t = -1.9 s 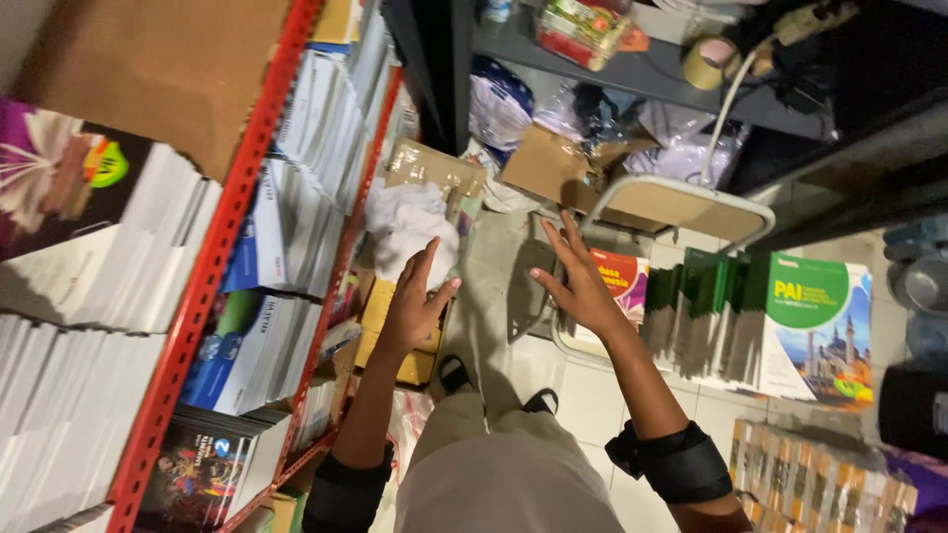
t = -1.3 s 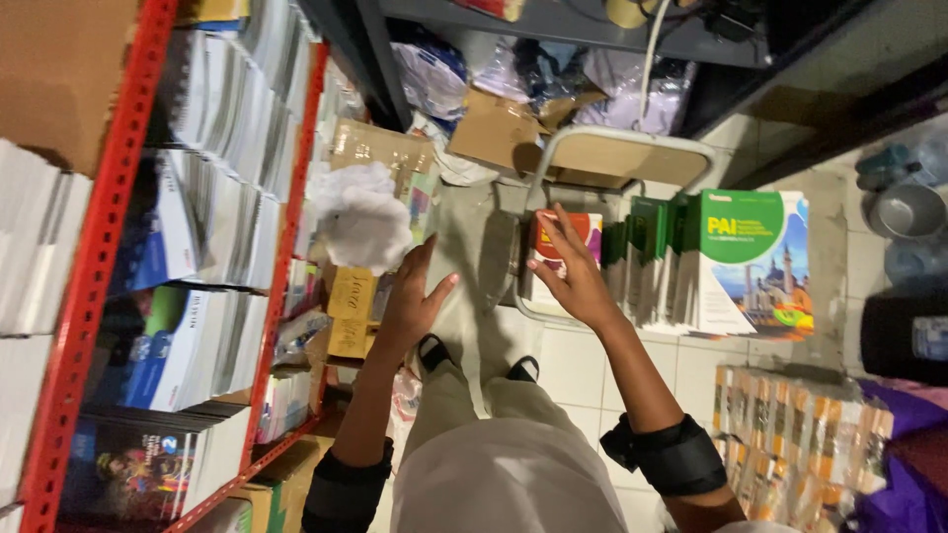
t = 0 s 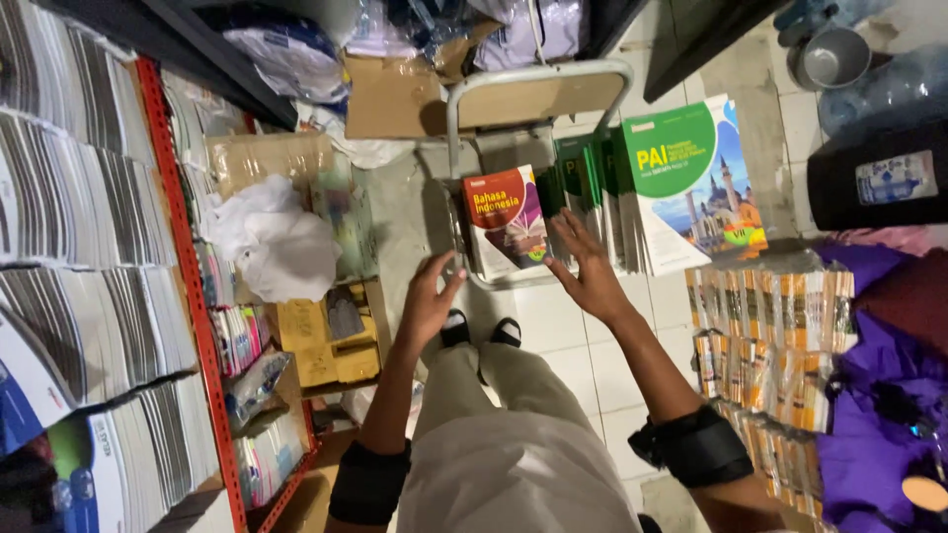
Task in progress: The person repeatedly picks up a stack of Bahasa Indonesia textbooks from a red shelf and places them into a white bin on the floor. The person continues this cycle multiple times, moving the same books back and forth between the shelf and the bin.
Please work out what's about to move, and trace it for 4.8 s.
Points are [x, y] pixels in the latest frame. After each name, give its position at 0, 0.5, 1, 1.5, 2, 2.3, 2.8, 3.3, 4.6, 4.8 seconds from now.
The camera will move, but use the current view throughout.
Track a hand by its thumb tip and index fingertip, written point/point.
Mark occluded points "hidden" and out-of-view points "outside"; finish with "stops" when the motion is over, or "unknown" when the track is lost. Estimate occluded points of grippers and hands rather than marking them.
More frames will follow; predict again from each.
red Bahasa Indonesia textbook: [507, 222] [507, 222] [507, 222] [507, 200] [512, 203] [514, 203] [517, 197] [504, 222] [515, 210] [510, 209]
left hand: [463, 271]/[452, 251] [473, 262]/[465, 250] [477, 238]/[470, 233] [493, 216]/[472, 199] [503, 216]/[478, 195] [499, 212]/[479, 194] [492, 209]/[483, 188] [483, 232]/[476, 206] [474, 265]/[445, 227] [468, 275]/[438, 235]
right hand: [546, 262]/[554, 218] [544, 235]/[549, 198] [543, 228]/[548, 189] [530, 226]/[544, 186] [530, 224]/[543, 185] [531, 224]/[542, 190] [531, 227]/[538, 192] [526, 231]/[537, 200] [563, 252]/[588, 203] [560, 258]/[585, 207]

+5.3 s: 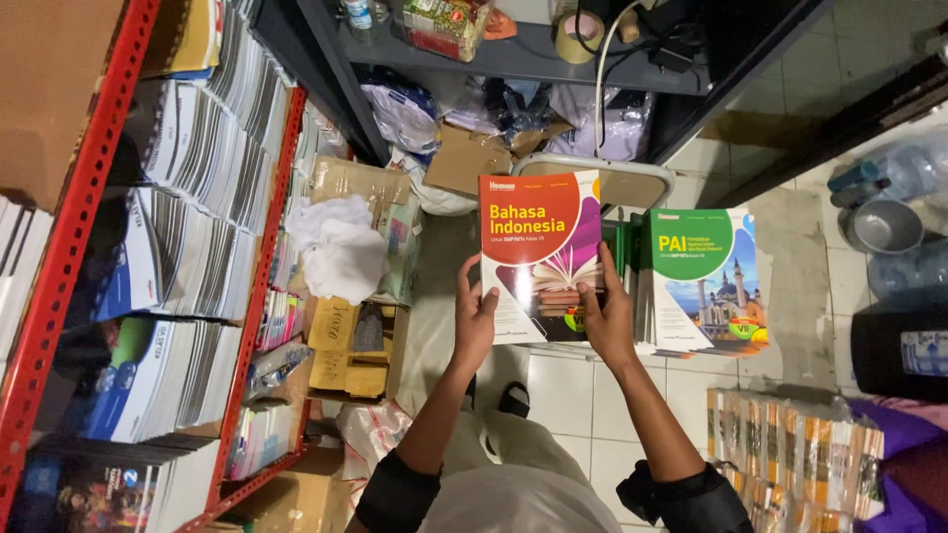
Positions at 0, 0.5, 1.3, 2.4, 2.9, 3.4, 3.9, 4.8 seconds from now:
red Bahasa Indonesia textbook: [541, 258] [541, 251] [483, 257] [347, 260] [267, 234] [185, 192] [84, 216] outside
left hand: [497, 290]/[480, 255] [499, 295]/[476, 262] [438, 309]/[407, 273] [273, 323]/[247, 286] [179, 307]/[144, 273] [86, 271]/[44, 246] [14, 297]/outside outside
right hand: [580, 283]/[604, 243] [586, 283]/[599, 239] [524, 292]/[543, 242] [363, 305]/[382, 253] [289, 276]/[289, 213] [208, 208]/[190, 144] [105, 188]/[45, 121] outside

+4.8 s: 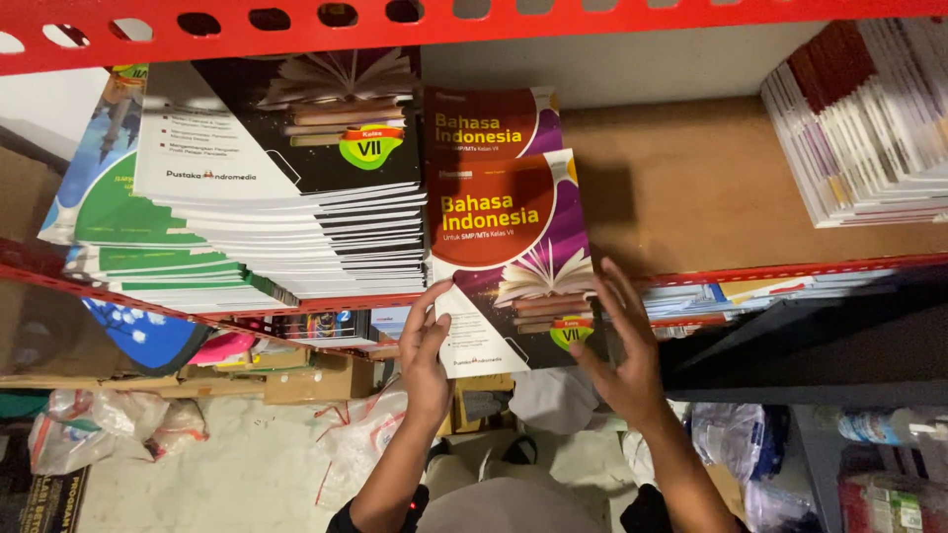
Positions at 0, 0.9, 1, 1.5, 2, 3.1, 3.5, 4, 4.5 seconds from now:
red Bahasa Indonesia textbook: [512, 261] [505, 209] [502, 203] [494, 167] [494, 159] [478, 186] stops
left hand: [447, 320]/[448, 284] [480, 315]/[479, 300] [495, 308]/[494, 290] [470, 270]/[483, 242] [463, 271]/[485, 233] [458, 320]/[478, 301] [465, 348]/[481, 320] [452, 414]/[477, 385] [478, 490]/[503, 470]
right hand: [568, 340]/[595, 275] [531, 304]/[520, 278] [529, 299]/[517, 270] [520, 265]/[512, 238] [518, 252]/[512, 228] [553, 316]/[562, 279] [539, 379]/[568, 340] [515, 486]/[562, 462] outside

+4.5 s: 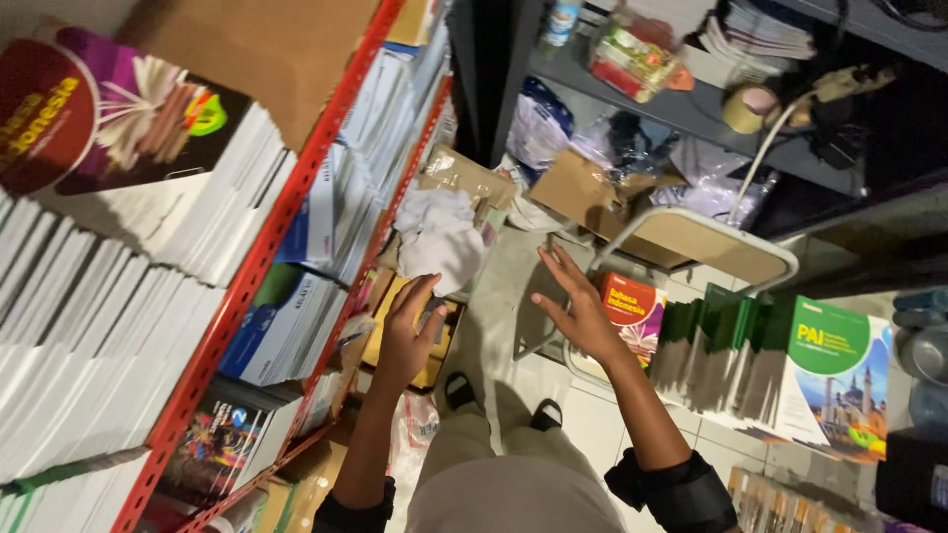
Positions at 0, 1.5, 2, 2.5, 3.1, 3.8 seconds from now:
red Bahasa Indonesia textbook: [628, 318] [628, 318] [628, 318] [656, 286] stops
left hand: [442, 306]/[437, 276] [663, 339]/[655, 311] [655, 312]/[641, 289] [664, 293]/[646, 265] [653, 296]/[642, 267] [651, 296]/[648, 268]
right hand: [534, 301]/[542, 249] [725, 337]/[741, 305] [699, 314]/[719, 287] [685, 307]/[713, 273] [682, 312]/[704, 277] [677, 317]/[697, 282]

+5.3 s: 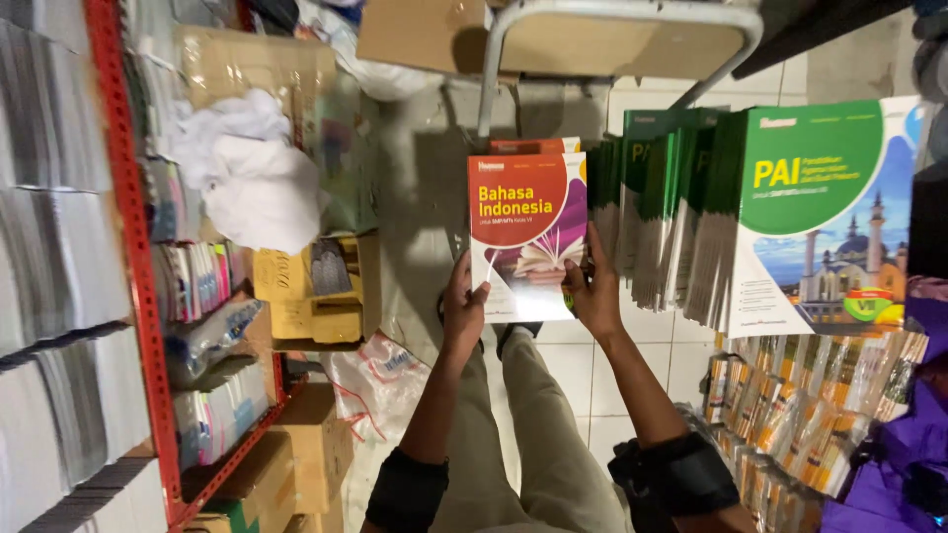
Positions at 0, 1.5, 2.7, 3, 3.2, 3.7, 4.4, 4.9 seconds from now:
left hand: [490, 282]/[469, 250] outside/[410, 495] outside outside outside outside outside unknown
right hand: [566, 264]/[591, 224] outside/[735, 464] outside outside outside outside outside unknown

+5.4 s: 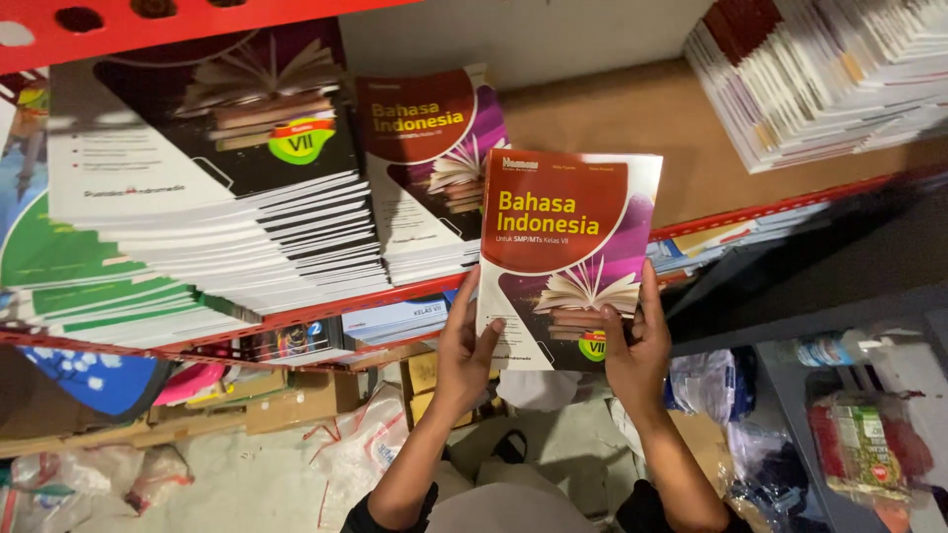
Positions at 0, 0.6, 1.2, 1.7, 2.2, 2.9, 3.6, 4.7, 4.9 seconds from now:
red Bahasa Indonesia textbook: [566, 261] [484, 244] [465, 216] [462, 198] [445, 168] [441, 141] [433, 143] [443, 169] [443, 169]
left hand: [502, 324]/[478, 270] [440, 308]/[408, 266] [420, 274]/[406, 243] [398, 273]/[389, 263] [439, 281]/[453, 248] [429, 252]/[445, 212] [431, 236]/[444, 215] [475, 360]/[490, 332] [483, 390]/[499, 366]
right hand: [606, 308]/[646, 261] [539, 272]/[558, 224] [501, 318]/[495, 264] [502, 293]/[492, 255] [484, 267]/[475, 231] [472, 228]/[465, 196] [468, 222]/[460, 185] [514, 386]/[540, 350] [518, 435]/[548, 402]

